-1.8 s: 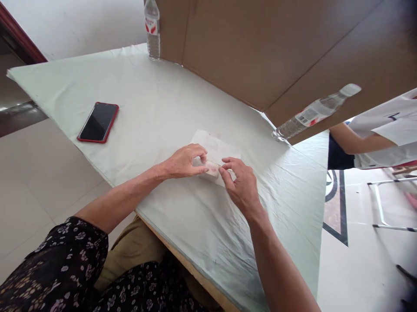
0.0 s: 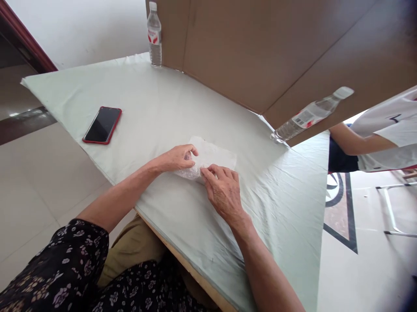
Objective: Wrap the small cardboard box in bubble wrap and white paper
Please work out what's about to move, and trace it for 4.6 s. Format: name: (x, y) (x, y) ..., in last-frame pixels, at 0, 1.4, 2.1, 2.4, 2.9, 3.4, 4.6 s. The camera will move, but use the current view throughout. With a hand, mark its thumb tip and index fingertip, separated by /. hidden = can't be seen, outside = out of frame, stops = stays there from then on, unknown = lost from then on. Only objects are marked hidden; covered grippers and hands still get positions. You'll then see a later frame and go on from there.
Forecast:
white paper layered with bubble wrap: (208, 160) (220, 163) (219, 168) (220, 168) (220, 167) (211, 163) (212, 164)
left hand: (194, 163)/(197, 157) (203, 171)/(208, 170) (205, 175)/(210, 174) stops
right hand: (207, 176)/(202, 171) (213, 178)/(207, 162) (231, 182)/(240, 176) (222, 173)/(235, 164) (221, 170)/(235, 159) (215, 168)/(227, 156) (209, 152)/(214, 153)

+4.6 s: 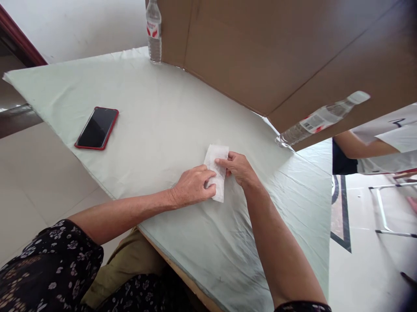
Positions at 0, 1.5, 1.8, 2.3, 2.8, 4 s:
white paper layered with bubble wrap: (216, 172) (219, 191) (217, 185) (216, 183) (217, 183) (213, 186)
left hand: (211, 184)/(215, 181) (205, 192)/(218, 181) (214, 189)/(218, 180) (217, 193)/(224, 176) (215, 194)/(220, 164) (217, 188)/(221, 178)
right hand: (214, 159)/(218, 159) (219, 192)/(217, 182) (220, 181)/(216, 181) (228, 184)/(225, 176) (226, 185)/(221, 177) (228, 174)/(231, 161)

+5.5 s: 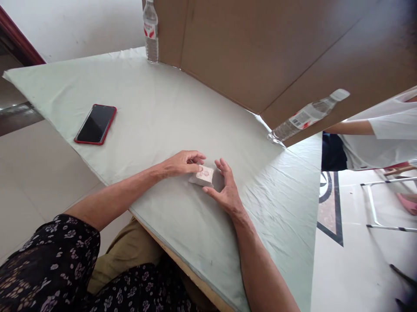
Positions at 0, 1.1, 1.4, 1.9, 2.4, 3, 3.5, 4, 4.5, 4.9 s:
left hand: (202, 168)/(206, 159) (197, 181)/(209, 156) (199, 180)/(211, 157) (197, 182)/(209, 158) (196, 180)/(211, 159) (198, 180)/(202, 173) (197, 180)/(200, 174) (197, 181)/(205, 174) (192, 170)/(198, 169) (194, 169)/(199, 171)
right hand: (202, 187)/(219, 158) (207, 183)/(223, 162) (207, 183)/(222, 162) (206, 184)/(220, 163) (208, 184)/(219, 164) (207, 184)/(215, 167) (206, 184)/(214, 167) (207, 185)/(213, 168) (218, 176)/(214, 174) (210, 171)/(207, 174)

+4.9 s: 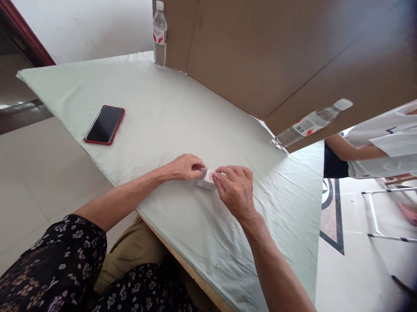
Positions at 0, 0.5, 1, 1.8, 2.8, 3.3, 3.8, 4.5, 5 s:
small white cardboard box with red logo: (208, 179) (211, 186) (207, 188) (213, 181) (212, 179) (221, 180) (263, 192) (262, 197) (262, 197)
white paper layered with bubble wrap: (208, 179) (211, 185) (212, 170) (220, 167) (215, 173) (211, 180) stops
left hand: (200, 172)/(204, 174) (212, 177)/(212, 156) (207, 170)/(207, 168) (210, 175)/(200, 172) (207, 161)/(211, 163) (200, 195)/(210, 170) (200, 192)/(209, 167) (198, 189)/(208, 167) (194, 192)/(208, 166)
right hand: (216, 175)/(213, 177) (229, 153)/(225, 154) (246, 134)/(244, 133) (226, 170)/(220, 173) (220, 195)/(215, 202) (218, 184)/(222, 171) (249, 189)/(258, 177) (212, 207)/(219, 180) (215, 211)/(220, 181)

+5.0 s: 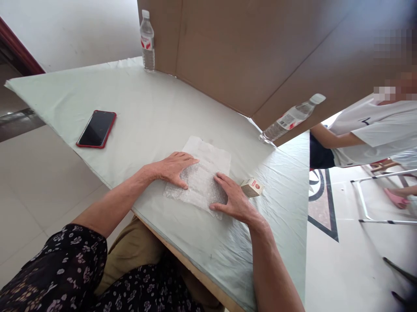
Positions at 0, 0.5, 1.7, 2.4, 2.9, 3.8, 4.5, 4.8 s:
small white cardboard box with red logo: (251, 188) (251, 185) (206, 171) (206, 172) (206, 172) (206, 172) (204, 175) (204, 175)
white paper layered with bubble wrap: (202, 174) (202, 174) (202, 174) (202, 174) (203, 166) (208, 159) stops
left hand: (187, 189)/(200, 163) (190, 186)/(201, 162) (190, 183)/(202, 162) (190, 180)/(200, 165) (199, 176)/(208, 157) (204, 167)/(202, 170) stops
right hand: (209, 205)/(212, 176) (248, 189)/(253, 177) (205, 178)/(205, 162) (205, 206)/(203, 195) (212, 188)/(208, 189) (211, 169)/(211, 172) (210, 171)/(209, 173) (213, 169)/(213, 170)

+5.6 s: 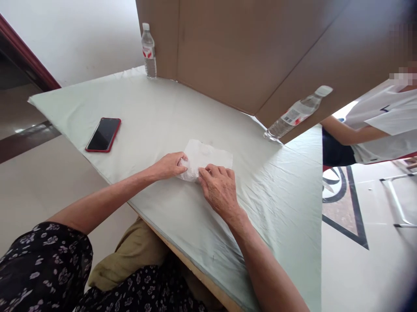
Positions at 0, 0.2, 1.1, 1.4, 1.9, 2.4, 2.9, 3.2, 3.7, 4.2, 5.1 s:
white paper layered with bubble wrap: (205, 162) (204, 162) (212, 160) (214, 161) (217, 170) (218, 169) (218, 168) (217, 168) (214, 164) stops
left hand: (186, 169)/(188, 163) (184, 168)/(180, 160) (198, 164)/(195, 162) (200, 171)/(207, 171) (203, 173)/(207, 172) (205, 175)/(208, 174) (206, 175)/(208, 177) (206, 176)/(209, 179) (206, 177)/(210, 177) (207, 177)/(207, 171) (205, 178)/(210, 175)
right hand: (202, 177)/(200, 173) (206, 176)/(198, 173) (201, 177)/(203, 163) (213, 179)/(205, 169) (237, 182)/(240, 178) (221, 175)/(235, 166) (221, 178)/(234, 162) (216, 171)/(231, 159) (214, 168)/(226, 159) (215, 182)/(214, 159) (224, 166)/(230, 157)

